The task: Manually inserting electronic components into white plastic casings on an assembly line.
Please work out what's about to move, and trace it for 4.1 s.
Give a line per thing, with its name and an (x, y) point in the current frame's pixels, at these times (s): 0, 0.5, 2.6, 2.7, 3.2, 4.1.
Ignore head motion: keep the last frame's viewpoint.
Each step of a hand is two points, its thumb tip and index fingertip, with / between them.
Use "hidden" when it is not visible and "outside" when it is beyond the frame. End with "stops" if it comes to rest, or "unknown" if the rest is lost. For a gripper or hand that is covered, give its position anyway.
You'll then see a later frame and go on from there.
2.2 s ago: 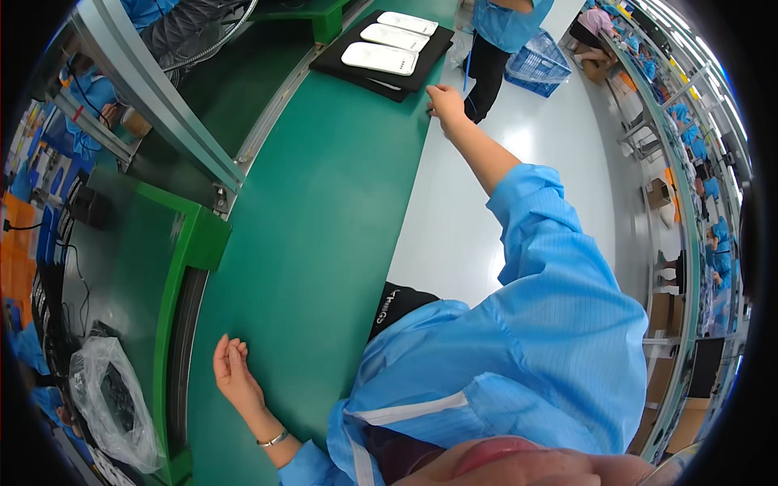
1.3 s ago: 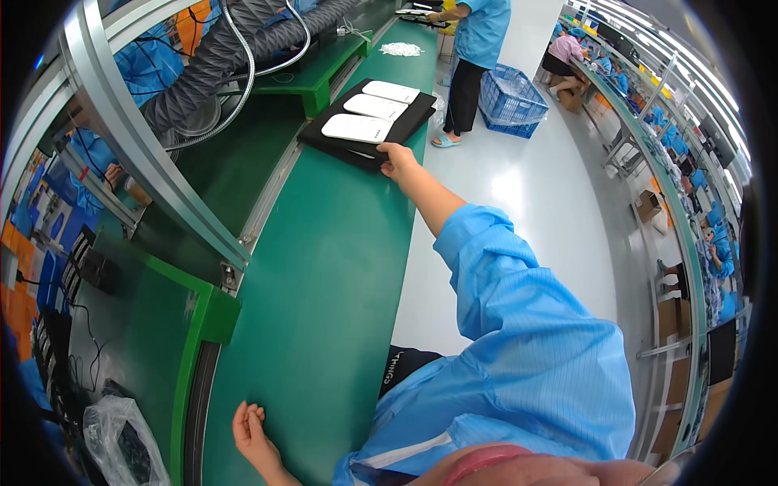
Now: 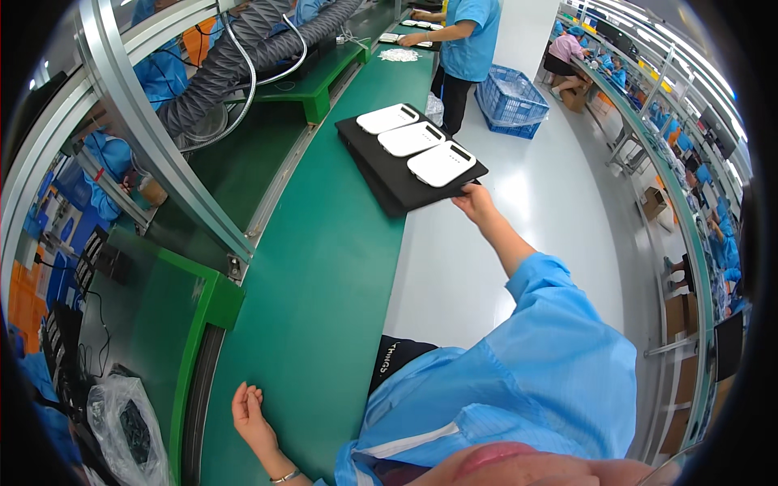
black foam tray with three white casings: (410, 152) (407, 249) (350, 351) stops
black foam tray with three white casings: (387, 194) (416, 306) hidden hidden hidden hidden
left hand: (250, 395)/(245, 383) (266, 386)/(261, 373) (555, 27)/outside (566, 50)/outside (536, 181)/(466, 27) unknown
right hand: (463, 188)/(458, 181) (477, 217)/(459, 208) (378, 268)/(365, 251) (379, 266)/(366, 250) (379, 266)/(366, 250) (388, 244)/(375, 239)

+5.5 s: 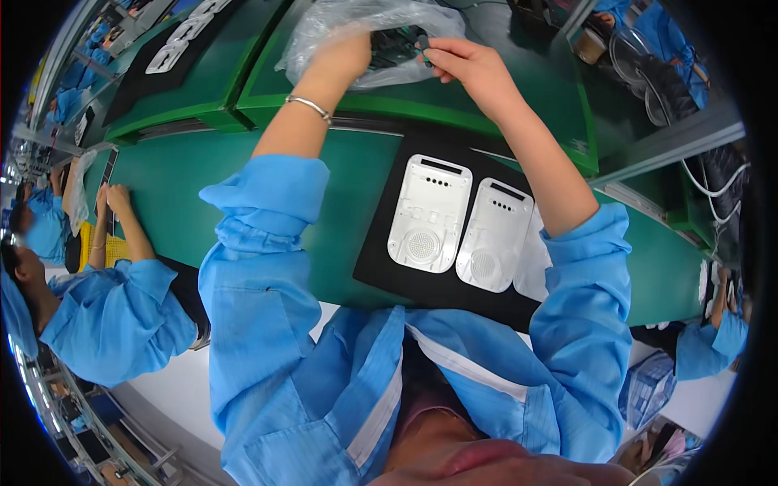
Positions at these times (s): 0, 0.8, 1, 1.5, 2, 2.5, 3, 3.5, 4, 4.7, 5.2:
small dark green button strip: (423, 52) (556, 232) (562, 219) stops
small dark green button strip: hidden (358, 37) (393, 62) (448, 160) (470, 176) (477, 191) (497, 188) (502, 190) hidden hidden (501, 189)
small dark green button strip: hidden hidden hidden (455, 183) (473, 200) (473, 213) (434, 169) stops
left hand: (370, 42)/(371, 31) (370, 47)/(368, 36) (400, 81)/(402, 64) (456, 189)/(461, 164) (473, 201)/(481, 181) (476, 211)/(481, 195) (442, 189)/(441, 170) (441, 183)/(444, 171) (424, 183)/(410, 154) (432, 209)/(433, 168) (477, 220)/(490, 183)
right hand: (433, 57)/(428, 50) (557, 238)/(557, 225) (565, 232)/(563, 218) (560, 224)/(559, 213) (561, 223)/(560, 214) (493, 231)/(493, 219) (513, 206)/(512, 200) (514, 204)/(513, 195) (458, 187)/(457, 176) (456, 194)/(456, 177) (503, 225)/(511, 198)

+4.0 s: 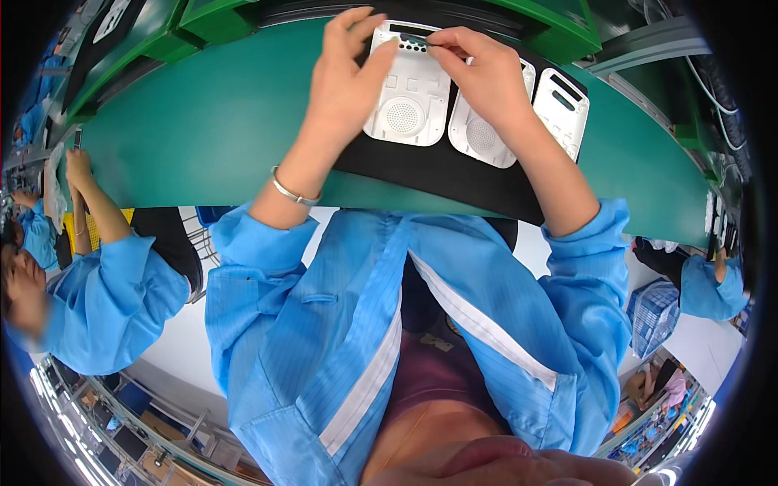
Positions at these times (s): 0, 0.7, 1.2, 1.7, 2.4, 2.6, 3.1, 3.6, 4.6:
black foam tray with three white casings: (477, 124) (477, 124) (477, 124) (477, 124) (477, 124) (477, 124) (477, 124) (377, 118) (221, 126)
small dark green button strip: (563, 100) (563, 100) (561, 99) (559, 98) (560, 98) (560, 98) (560, 98) (489, 62) hidden
small dark green button strip: hidden hidden (491, 70) (494, 70) (491, 68) (493, 71) (489, 65) (387, 51) (308, 56)
small dark green button strip: (413, 41) (412, 46) (410, 45) (407, 44) (407, 44) (407, 44) (407, 44) (283, 56) (256, 66)
left hand: (393, 47)/(372, 21) (410, 84)/(404, 39) (467, 93)/(477, 50) (493, 101)/(499, 61) (496, 103)/(503, 63) (495, 105)/(504, 64) (345, 92)/(336, 64) (224, 133)/(215, 103) outside
right hand: (438, 53)/(434, 43) (437, 64)/(434, 46) (499, 102)/(504, 72) (555, 126)/(564, 100) (554, 118)/(567, 93) (556, 123)/(570, 98) (581, 150)/(576, 140) (529, 140)/(524, 116) outside

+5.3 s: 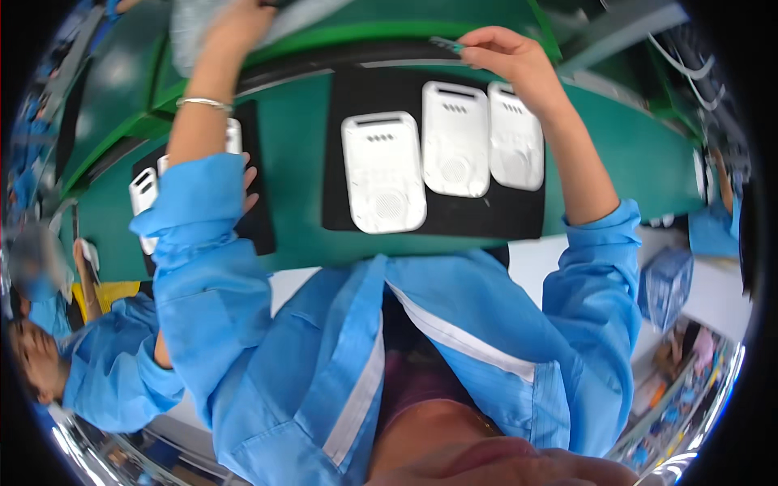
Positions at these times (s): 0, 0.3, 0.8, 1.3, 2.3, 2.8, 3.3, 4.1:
small dark green button strip: (446, 45) (538, 127) (515, 110) (514, 106) (519, 108) (519, 108) (519, 108) hidden
small dark green button strip: hidden hidden hidden (326, 84) (438, 158) (441, 155) (437, 156) (457, 113)
small dark green button strip: hidden hidden hidden (326, 62) (421, 133) (378, 126) (387, 135) (390, 133)
left hand: (263, 11)/(261, 1) outside (260, 3)/outside (325, 74)/(324, 46) (420, 145)/(415, 120) (377, 139)/(370, 118) (377, 140)/(379, 129) (367, 146)/(380, 133)
right hand: (469, 54)/(462, 45) (548, 125)/(547, 115) (526, 119)/(521, 109) (525, 112)/(523, 105) (443, 144)/(436, 121) (456, 143)/(443, 137) (443, 162)/(441, 146) (473, 119)/(470, 111)

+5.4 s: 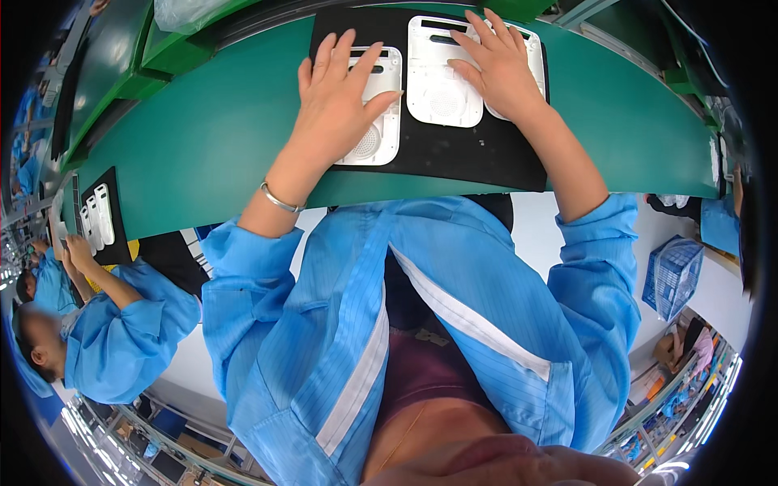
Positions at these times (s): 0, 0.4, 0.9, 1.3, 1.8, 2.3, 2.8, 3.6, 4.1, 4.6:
black foam tray with three white casings: (432, 97) (432, 97) (432, 97) (432, 97) (404, 103) (398, 127) (520, 117) (542, 95) stops
small dark green button strip: hidden (511, 43) (508, 45) (511, 44) (492, 44) (492, 48) hidden hidden hidden hidden
small dark green button strip: (445, 40) (450, 39) (448, 40) (448, 40) (419, 44) (387, 56) hidden hidden hidden hidden
small dark green button strip: (370, 69) (369, 69) (369, 68) (369, 68) (342, 80) (299, 116) hidden hidden hidden hidden
left hand: (392, 98)/(377, 53) (445, 73)/(435, 33) (398, 53)/(397, 21) (378, 100)/(367, 65) (284, 137)/(271, 117) (421, 160)/(404, 128) (546, 146)/(550, 114) (659, 96)/(648, 68) (663, 101)/(650, 83) (661, 112)/(653, 89)
right hand: (459, 64)/(457, 39) (504, 66)/(513, 41) (509, 64)/(521, 41) (513, 65)/(524, 43) (542, 79)/(539, 69) (523, 95)/(494, 62) (613, 106)/(608, 93) (646, 115)/(643, 107) (654, 122)/(659, 97) (671, 123)/(670, 103)

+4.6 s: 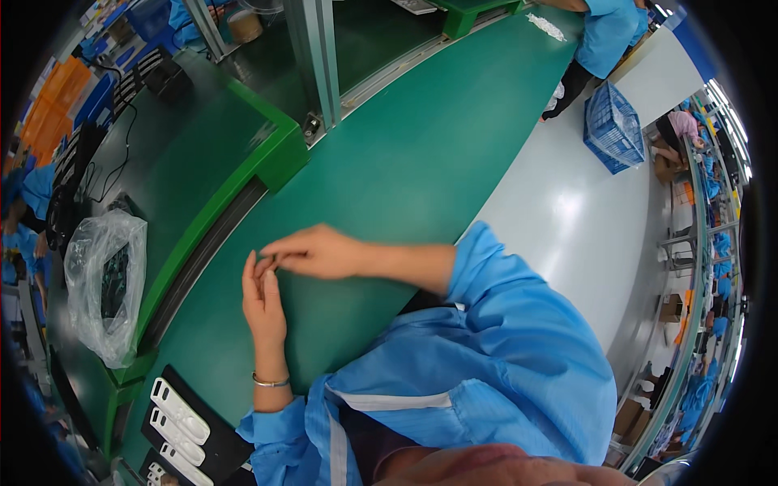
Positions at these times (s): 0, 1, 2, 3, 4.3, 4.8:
black foam tray with three white casings: hidden (409, 4) (410, 71) (473, 112) (457, 230) (457, 230)
right hand: (291, 261)/(270, 247) (422, 25)/(424, 25) (486, 110)/(479, 100) (544, 132)/(534, 129) (474, 47)/(449, 38) (159, 112)/(148, 112)

